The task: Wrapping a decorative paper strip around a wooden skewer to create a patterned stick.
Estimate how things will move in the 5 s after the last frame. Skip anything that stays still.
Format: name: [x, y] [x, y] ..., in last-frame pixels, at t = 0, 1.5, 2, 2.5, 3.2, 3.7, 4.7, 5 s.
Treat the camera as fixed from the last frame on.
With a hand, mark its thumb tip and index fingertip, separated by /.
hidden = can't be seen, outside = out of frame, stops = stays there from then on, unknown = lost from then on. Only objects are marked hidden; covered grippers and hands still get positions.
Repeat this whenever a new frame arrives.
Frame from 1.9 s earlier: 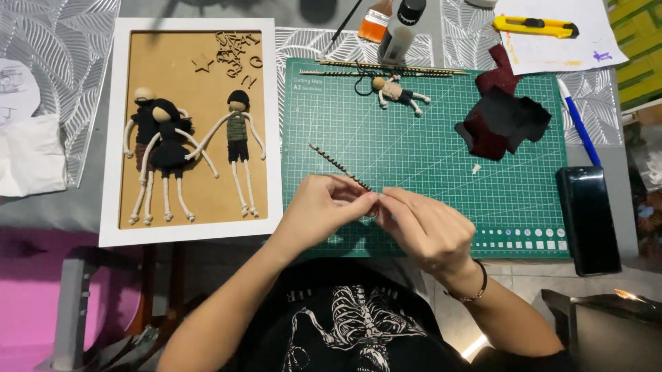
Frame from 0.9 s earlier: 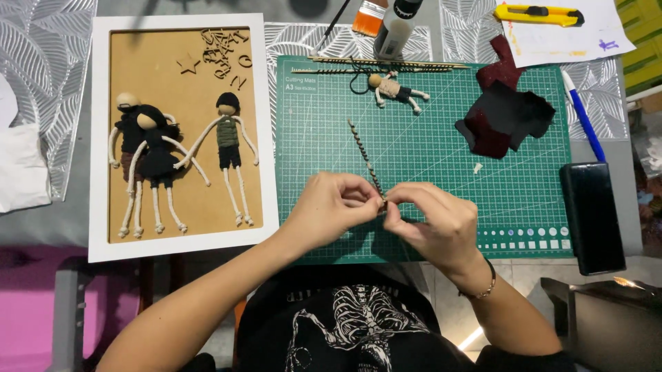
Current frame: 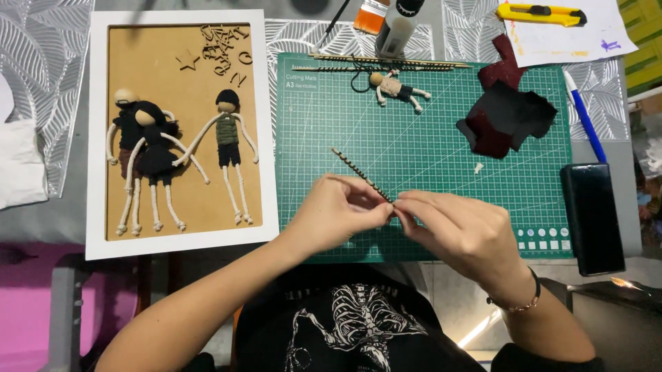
wooden skewer with black spiral wrap: [391, 203] [406, 205] [409, 208] [409, 214] [413, 219] [410, 221] [407, 216] [409, 215]
left hand: [392, 212]/[387, 207] [404, 213]/[404, 208] [408, 216]/[406, 208] [408, 222]/[411, 215] [410, 230]/[411, 219] [410, 236]/[408, 219] [403, 219]/[404, 211] [404, 208]/[405, 203]
right hand: [400, 205]/[402, 207] [411, 209]/[411, 209] [424, 206]/[420, 208] [423, 215]/[420, 214] [420, 221]/[418, 218] [425, 218]/[425, 222] [427, 216]/[419, 214] [424, 215]/[413, 209]

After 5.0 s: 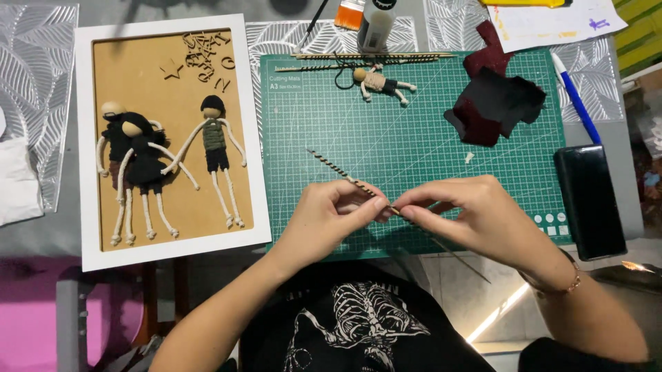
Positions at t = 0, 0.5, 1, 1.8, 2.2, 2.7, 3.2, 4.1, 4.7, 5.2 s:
wooden skewer with black spiral wrap: [393, 210] [397, 210] [389, 201] [387, 198] [388, 200] stops
left hand: [387, 203]/[389, 198] [389, 197]/[389, 200] [384, 203]/[389, 199] [384, 208]/[387, 201] [383, 207]/[385, 204] [382, 206]/[386, 207] [383, 205]/[385, 204] [384, 205]/[385, 203] [385, 206]/[375, 216] [388, 209]/[388, 208]
right hand: [407, 209]/[396, 204] [397, 206]/[397, 201] [389, 195]/[393, 196] [389, 201]/[392, 205] [389, 203]/[392, 209] [391, 203]/[394, 210] stops

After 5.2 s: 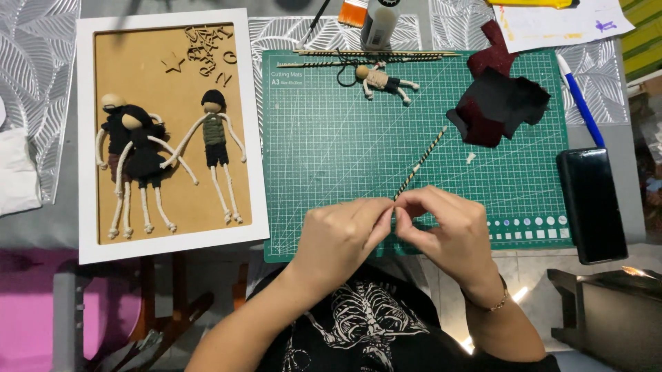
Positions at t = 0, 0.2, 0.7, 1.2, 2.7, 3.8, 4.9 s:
wooden skewer with black spiral wrap: [393, 202] [400, 204] [382, 210] [386, 200] [385, 186] [383, 197] [398, 195]
left hand: [390, 209]/[390, 208] [393, 213]/[393, 210] [356, 192]/[361, 187] [374, 192]/[378, 187] [380, 182]/[375, 176] [381, 191]/[381, 182] [393, 200]/[397, 198]
right hand: [396, 207]/[396, 210] [395, 210]/[396, 214] [382, 216]/[390, 197] [393, 212]/[394, 200] [392, 187]/[393, 188] [388, 188]/[387, 187] [405, 200]/[402, 199]

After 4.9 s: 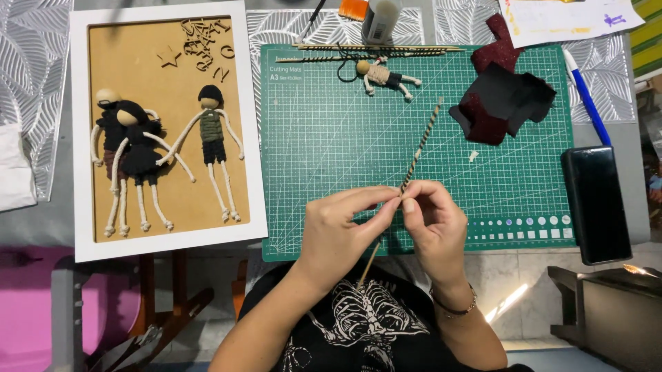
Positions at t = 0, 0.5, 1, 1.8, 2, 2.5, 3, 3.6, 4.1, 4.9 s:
wooden skewer with black spiral wrap: [400, 193] [407, 199] [412, 201] [412, 205] [413, 205] [415, 204] [406, 203] [403, 203] [397, 208] [394, 200]
left hand: [395, 199]/[399, 197] [401, 204]/[406, 202] [405, 206]/[410, 207] [409, 209]/[410, 204] [409, 209]/[411, 208] [409, 207]/[412, 206] [402, 206]/[405, 204] [402, 209]/[398, 208] [395, 211]/[390, 209] [399, 205]/[391, 202]
right hand: [407, 198]/[404, 198] [415, 203]/[411, 202] [419, 206]/[416, 207] [420, 210]/[418, 209] [419, 210]/[418, 210] [424, 209]/[420, 208] [413, 205]/[413, 202] [408, 206]/[411, 205] [393, 212]/[398, 206] [397, 202]/[400, 204]

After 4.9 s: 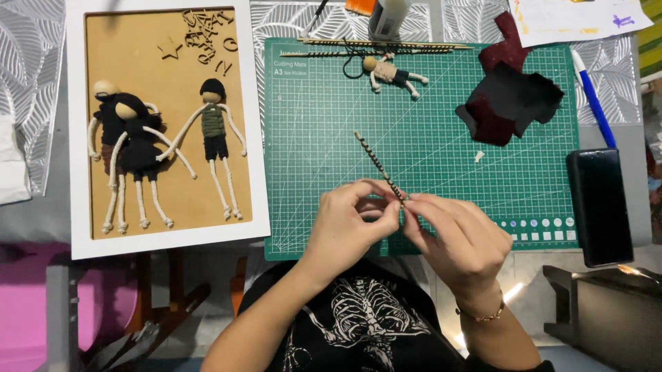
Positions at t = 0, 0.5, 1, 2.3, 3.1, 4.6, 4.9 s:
wooden skewer with black spiral wrap: [401, 200] [407, 201] [409, 202] [407, 192] stops
left hand: [405, 205]/[397, 202] [408, 204]/[403, 205] [405, 213]/[404, 206] [407, 202]/[405, 200] [409, 182]/[409, 178] [411, 201]/[412, 190] [412, 204]/[416, 192]
right hand: [405, 202]/[407, 205] [409, 198]/[415, 201] [407, 200]/[415, 203] [413, 190]/[417, 197] [421, 191]/[412, 192] stops

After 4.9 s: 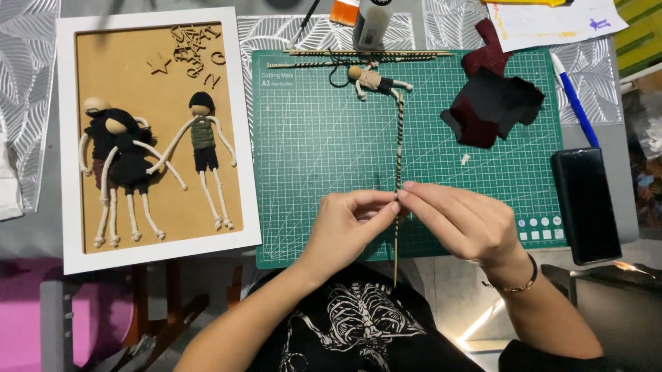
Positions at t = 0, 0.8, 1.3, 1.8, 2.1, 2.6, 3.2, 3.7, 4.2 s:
left hand: [400, 206]/[404, 194] [396, 213]/[398, 203] [396, 208]/[398, 198] [391, 204]/[395, 195] [395, 206]/[397, 199] [395, 210]/[397, 201] [399, 207]/[401, 201] [403, 209]/[406, 208] [402, 219]/[407, 208]
right hand: [405, 193]/[403, 195] [408, 182]/[410, 183] [400, 194]/[397, 196] [393, 194]/[399, 193] [398, 193]/[401, 196] [409, 196]/[410, 197] [403, 199]/[402, 201] [407, 199]/[407, 203] [410, 201]/[411, 201]

